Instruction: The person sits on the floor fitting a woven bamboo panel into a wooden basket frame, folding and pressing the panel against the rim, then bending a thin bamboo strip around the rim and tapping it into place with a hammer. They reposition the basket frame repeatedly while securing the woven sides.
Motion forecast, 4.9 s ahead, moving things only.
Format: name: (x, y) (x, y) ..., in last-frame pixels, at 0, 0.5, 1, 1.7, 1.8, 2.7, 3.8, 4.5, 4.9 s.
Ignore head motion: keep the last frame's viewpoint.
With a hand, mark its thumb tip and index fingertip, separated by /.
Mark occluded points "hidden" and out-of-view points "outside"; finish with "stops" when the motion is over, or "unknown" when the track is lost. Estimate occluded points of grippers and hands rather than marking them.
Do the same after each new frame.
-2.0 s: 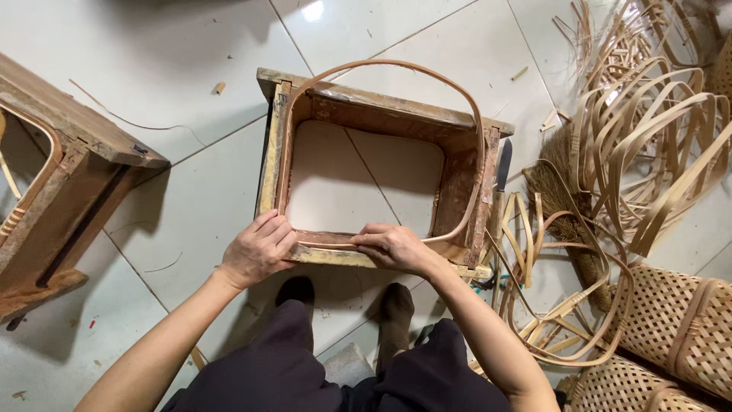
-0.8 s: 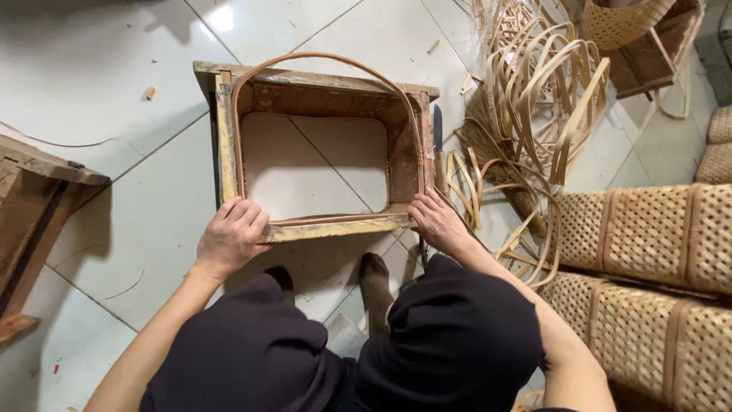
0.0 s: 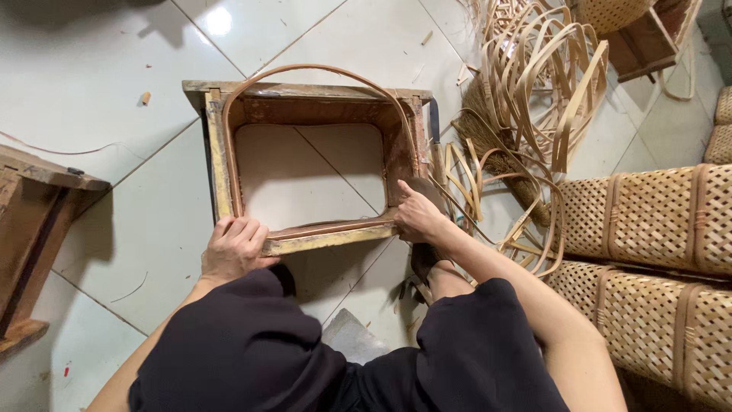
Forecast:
wooden box mold frame: (315, 167) (310, 159) (305, 138) (291, 134) (290, 133) (245, 132) (215, 93) (224, 46) (219, 39)
thin bamboo rim hoop: (320, 152) (316, 140) (303, 113) (284, 116) (281, 116) (250, 117) (209, 79) (217, 25) (212, 17)
left hand: (279, 261)/(259, 233) (274, 253)/(257, 227) (265, 247)/(237, 224) (191, 110)/(162, 114) (194, 105)/(157, 102) (285, 93)/(273, 81) (277, 53)/(268, 43) (308, 43)/(261, 3) (304, 31)/(262, 1)
right hand: (407, 222)/(417, 222) (445, 170)/(423, 156) (328, 67)/(312, 58) (316, 98)/(302, 89) (316, 96)/(300, 86) (399, 95)/(385, 48) (426, 217)/(398, 178) (233, 207)/(244, 201) (218, 202)/(232, 198)

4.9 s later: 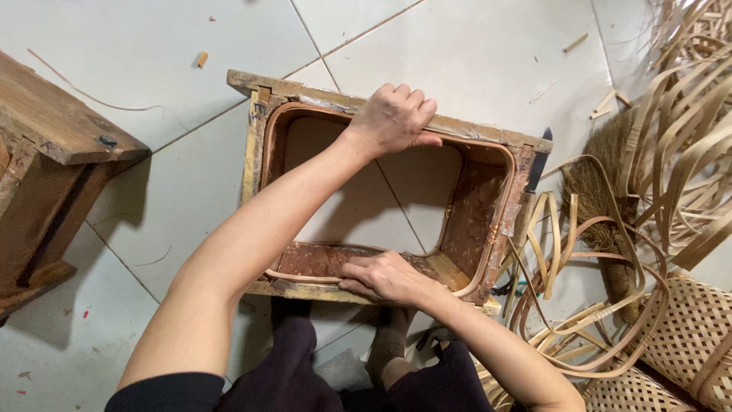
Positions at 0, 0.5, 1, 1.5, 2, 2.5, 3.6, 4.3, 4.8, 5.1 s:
wooden box mold frame: (380, 195) (376, 190) (385, 193) (343, 173) (407, 191) stops
thin bamboo rim hoop: (383, 197) (380, 192) (388, 193) (342, 178) (414, 195) stops
woven bamboo panel loop: hidden hidden hidden outside outside outside (403, 148) (392, 133) (393, 129) (400, 90)
left hand: (440, 147)/(413, 112) (348, 308)/(365, 274) (278, 100)/(267, 54) (165, 205)/(113, 178) outside outside (329, 333)/(399, 267) (389, 138)/(411, 81) (395, 127)/(403, 95) (251, 160)/(180, 52)
right hand: (341, 287)/(349, 279) (435, 308)/(429, 281) (402, 114)/(411, 70) (402, 122)/(405, 76) (370, 171)/(369, 150) (395, 195)/(394, 185) (606, 166)/(699, 53) (470, 168)/(464, 121) (465, 172)/(459, 126) (536, 128)/(503, 99)

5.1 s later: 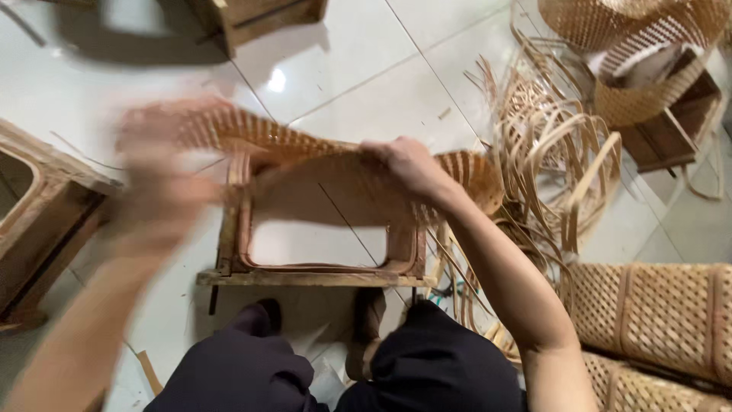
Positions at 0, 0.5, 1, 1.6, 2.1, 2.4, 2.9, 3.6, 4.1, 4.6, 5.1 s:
woven bamboo panel loop: (315, 166) (293, 210) (338, 207) (340, 228) (326, 227) (324, 224) (325, 220) (317, 220) (312, 224) (314, 227) (316, 221)
left hand: (242, 156)/(223, 123) (65, 159)/(135, 141) (221, 161)/(240, 141) (249, 191)/(247, 168) (255, 192)/(233, 180) (283, 184)/(247, 158) (298, 211)/(303, 204) (305, 213)/(308, 214) (332, 263)/(334, 238) (298, 273)/(322, 256) (241, 166)/(234, 128)
right hand: (372, 164)/(355, 153) (334, 208)/(322, 191) (366, 222)/(351, 199) (354, 229)/(338, 218) (320, 220)/(316, 218) (316, 218)/(313, 217) (330, 222)/(328, 202) (394, 247)/(397, 218) (396, 246)/(399, 216) (395, 236)/(398, 218) (331, 187)/(326, 172)

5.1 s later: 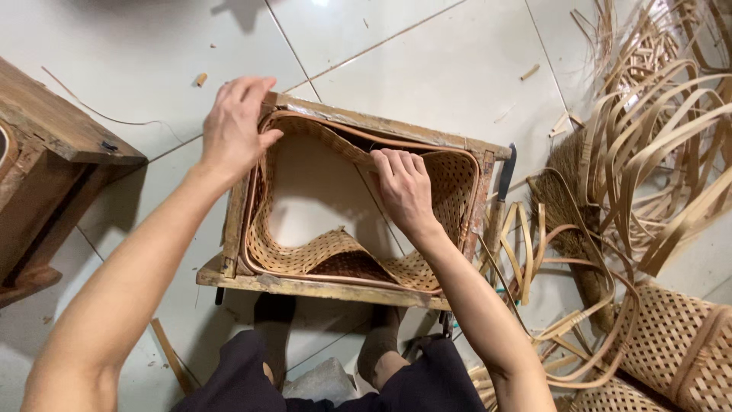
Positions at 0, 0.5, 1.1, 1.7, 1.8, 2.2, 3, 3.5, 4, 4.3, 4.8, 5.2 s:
woven bamboo panel loop: (359, 204) (358, 207) (355, 207) (352, 210) (352, 210) (359, 207) (358, 209) (357, 209) (355, 210) (349, 212) stops
left hand: (277, 133)/(270, 84) (293, 173)/(298, 131) (374, 172)/(374, 161) (372, 238)/(373, 191) (368, 323)/(364, 248) (355, 308)/(364, 271) (388, 171)/(396, 113) (394, 167)/(390, 121) (388, 157)/(385, 129) (387, 159)/(380, 130) (384, 148)/(381, 126) (356, 285)/(366, 267)
right hand: (383, 168)/(379, 149) (385, 178)/(385, 162) (451, 182)/(491, 140) (436, 184)/(446, 156) (368, 236)/(361, 221) (354, 258)/(341, 256) (400, 154)/(398, 141) (394, 155)/(400, 144) (352, 194)/(354, 186) (339, 167)/(337, 160) (339, 166)/(330, 157) (423, 290)/(420, 276)

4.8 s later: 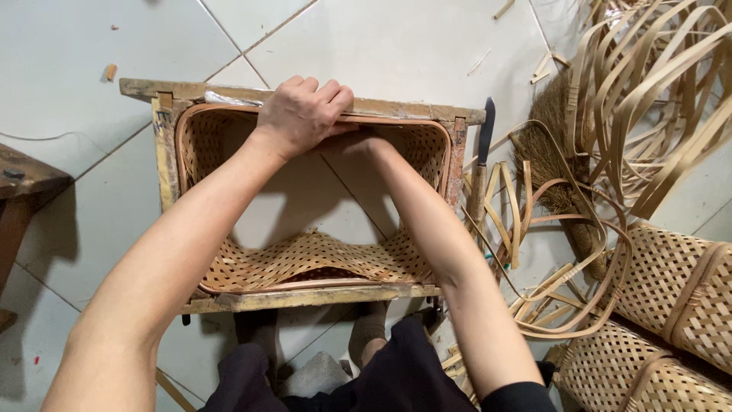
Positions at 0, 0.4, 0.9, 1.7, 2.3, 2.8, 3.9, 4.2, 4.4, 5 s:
woven bamboo panel loop: (312, 199) (312, 200) (318, 192) (304, 204) (293, 210) (295, 209) (297, 204) stops
dark-bladed knife with wooden handle: (482, 164) (482, 164) (482, 164) (482, 164) (476, 168) (484, 277) (460, 312) (461, 313) (464, 308) (466, 309)
left hand: (346, 119)/(338, 95) (336, 270)/(344, 250) (325, 265)/(339, 255) (342, 305)/(326, 281) (327, 298)/(317, 287) (333, 293)/(322, 282) (363, 298)/(389, 282) (363, 302)/(391, 285) (363, 305)/(387, 289) (364, 301)/(386, 279)
right hand: (301, 146)/(291, 136) (406, 265)/(403, 250) (428, 266)/(424, 266) (460, 217)/(455, 200) (470, 176)/(489, 156) (475, 258)/(463, 242) (439, 308)/(415, 283) (434, 309)/(410, 285) (435, 303)/(410, 279) (444, 298)/(419, 283)

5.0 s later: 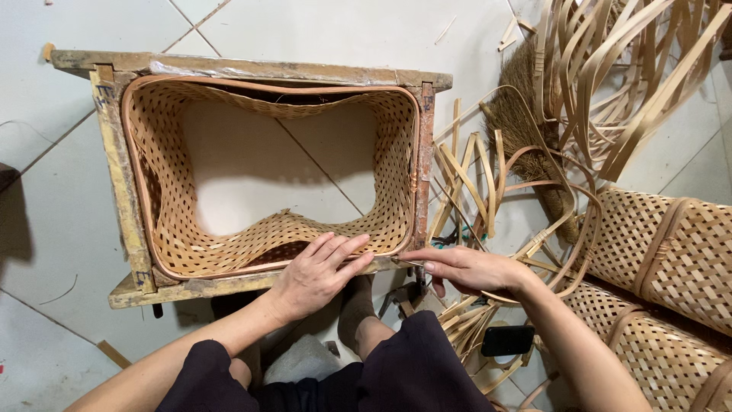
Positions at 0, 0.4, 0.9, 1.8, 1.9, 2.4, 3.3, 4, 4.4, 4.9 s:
dark-bladed knife with wooden handle: (446, 271) (442, 272) (439, 271) (441, 273) (440, 273) (431, 269) (426, 261) (445, 269) (426, 296) (421, 300)
left hand: (347, 273)/(368, 250) (347, 275)/(372, 253) (346, 278)/(367, 261) (347, 275)/(364, 258) (347, 276)/(365, 257) (350, 275)/(362, 254) (347, 273)/(353, 258) (344, 275)/(361, 259) (318, 285)/(311, 237) (312, 291)/(313, 249)
right hand: (425, 264)/(400, 254) (417, 273)/(393, 255) (416, 270)/(391, 259) (423, 263)/(399, 252) (422, 263)/(398, 252) (411, 264)/(385, 252) (400, 255)/(378, 250) (398, 276)/(377, 260) (392, 284)/(377, 250) (387, 292)/(377, 254)

